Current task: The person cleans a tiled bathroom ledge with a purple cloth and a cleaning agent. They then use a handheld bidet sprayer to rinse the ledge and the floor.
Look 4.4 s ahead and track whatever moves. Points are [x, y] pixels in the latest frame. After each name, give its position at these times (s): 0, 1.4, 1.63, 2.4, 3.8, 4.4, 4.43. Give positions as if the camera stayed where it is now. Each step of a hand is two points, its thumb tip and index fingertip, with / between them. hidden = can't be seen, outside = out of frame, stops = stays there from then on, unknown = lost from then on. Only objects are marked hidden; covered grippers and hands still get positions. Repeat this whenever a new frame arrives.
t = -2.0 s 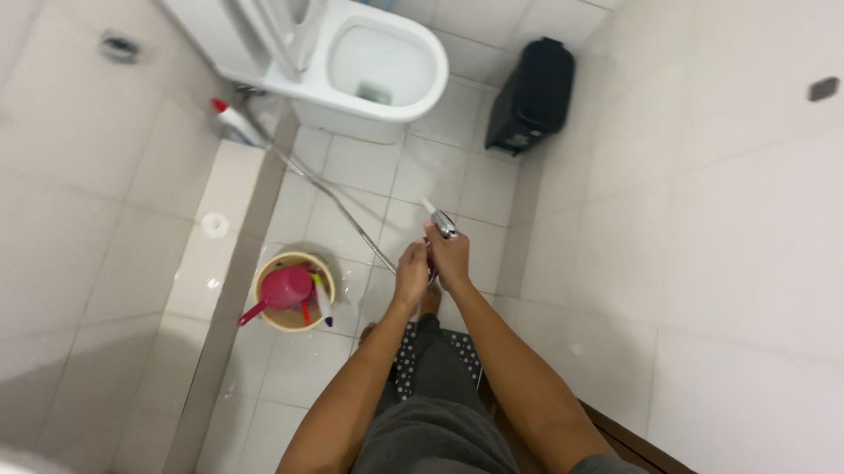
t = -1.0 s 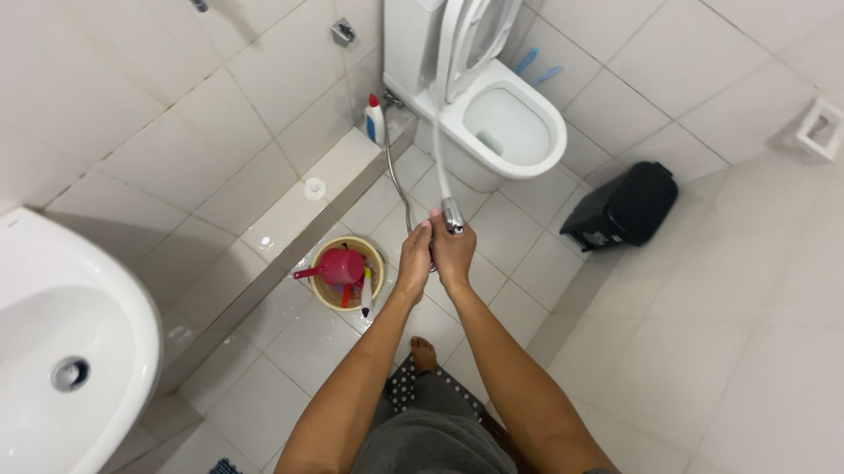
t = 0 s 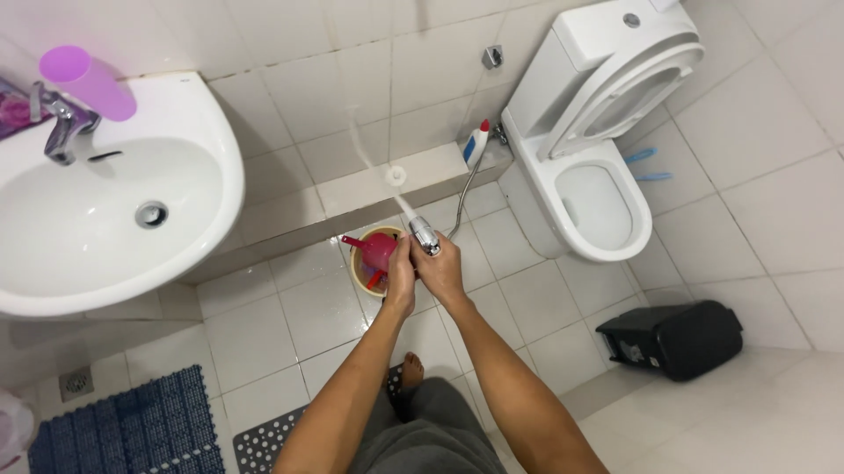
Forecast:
chrome handheld bidet sprayer: [425, 237] [375, 272] [402, 247] [437, 242] [428, 396] [441, 302] [442, 301]
left hand: [403, 233]/[423, 238] [348, 301]/[356, 282] [370, 280]/[377, 264] [431, 267]/[428, 254] [432, 418]/[428, 392] [438, 337]/[436, 314] [438, 336]/[436, 313]
right hand: [414, 235]/[418, 244] [361, 287]/[370, 289] [391, 258]/[410, 266] [433, 258]/[439, 261] [433, 413]/[443, 400] [437, 323]/[450, 320] [436, 321]/[449, 319]

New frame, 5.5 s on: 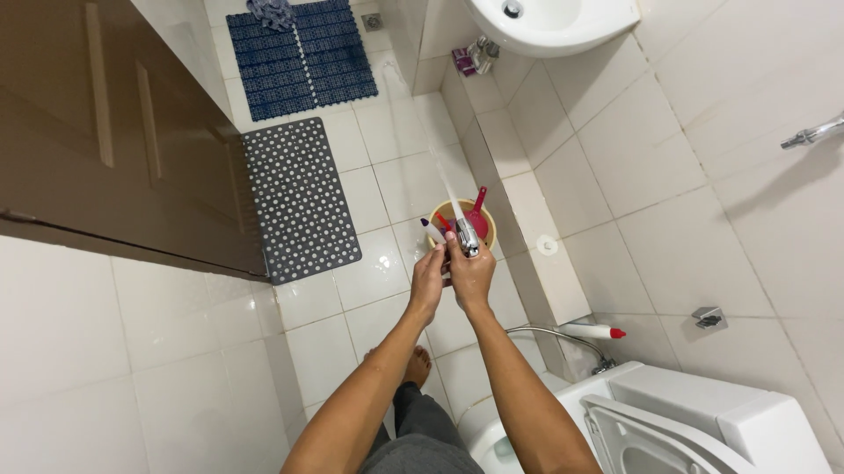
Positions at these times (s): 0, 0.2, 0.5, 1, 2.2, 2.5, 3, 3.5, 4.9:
chrome handheld bidet sprayer: [467, 240] [465, 240] [452, 235] [392, 230] [366, 226] [405, 233] [457, 243] [454, 239] [498, 260]
left hand: [438, 247]/[456, 247] [435, 245]/[451, 244] [424, 245]/[440, 242] [370, 243]/[388, 238] [344, 240]/[364, 233] [383, 242]/[400, 239] [434, 248]/[448, 246] [431, 245]/[446, 244] [478, 261]/[489, 264]
right hand: [450, 233]/[450, 243] [445, 231]/[447, 235] [433, 228]/[435, 231] [372, 231]/[383, 243] [343, 229]/[356, 239] [382, 230]/[391, 241] [438, 235]/[439, 248] [434, 232]/[436, 247] [484, 250]/[483, 269]

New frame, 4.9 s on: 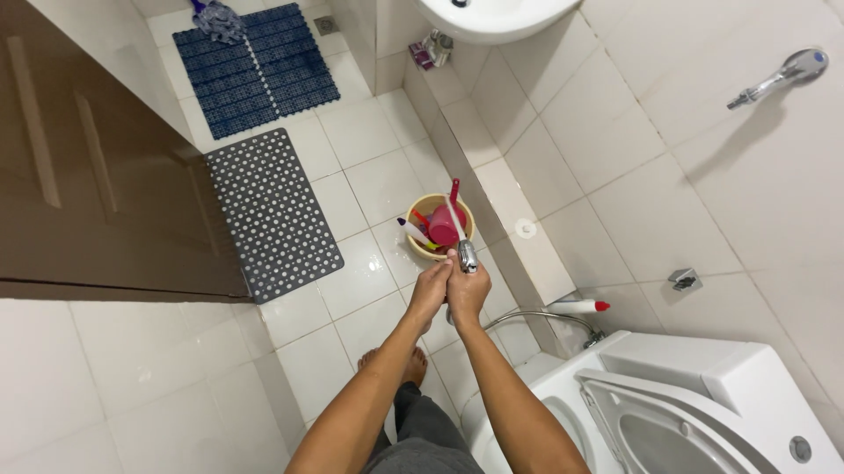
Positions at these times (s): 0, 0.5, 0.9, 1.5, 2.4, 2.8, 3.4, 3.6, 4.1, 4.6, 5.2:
chrome handheld bidet sprayer: [467, 258] [449, 246] [442, 246] [341, 253] [266, 249] [247, 242] [329, 244] [365, 248] [533, 306] [643, 370] [747, 340]
left hand: [447, 261]/[459, 263] [431, 256]/[441, 255] [423, 256]/[433, 252] [321, 265]/[340, 260] [249, 265]/[279, 268] [231, 258]/[264, 262] [309, 255]/[329, 249] [345, 252]/[365, 249] [513, 299]/[523, 298] [628, 371]/[632, 359] [722, 338]/[716, 324]
right hand: [451, 250]/[453, 268] [435, 241]/[438, 259] [424, 243]/[429, 260] [324, 258]/[336, 268] [238, 253]/[263, 262] [218, 248]/[247, 256] [308, 245]/[325, 259] [349, 247]/[358, 259] [517, 301]/[519, 302] [624, 364]/[633, 364] [728, 333]/[735, 339]

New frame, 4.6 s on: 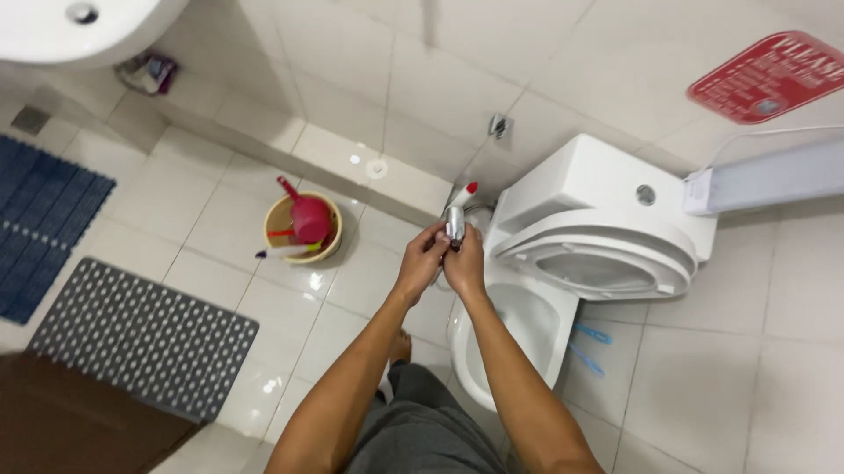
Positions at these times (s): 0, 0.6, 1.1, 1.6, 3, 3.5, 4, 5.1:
chrome handheld bidet sprayer: [455, 228] [512, 147] [522, 135] [508, 145] [508, 118] stops
left hand: [445, 238]/[448, 225] [499, 154]/[494, 146] [508, 143]/[510, 144] [504, 154]/[501, 148] [426, 130]/[431, 122] [265, 152]/[277, 143] [179, 152]/[192, 144] [284, 198]/[292, 200]
right hand: [442, 235]/[451, 228] [500, 148]/[509, 148] [511, 130]/[519, 131] [502, 145]/[513, 141] [431, 120]/[432, 118] [272, 143]/[274, 140] [182, 145]/[186, 143] [287, 199]/[291, 198]

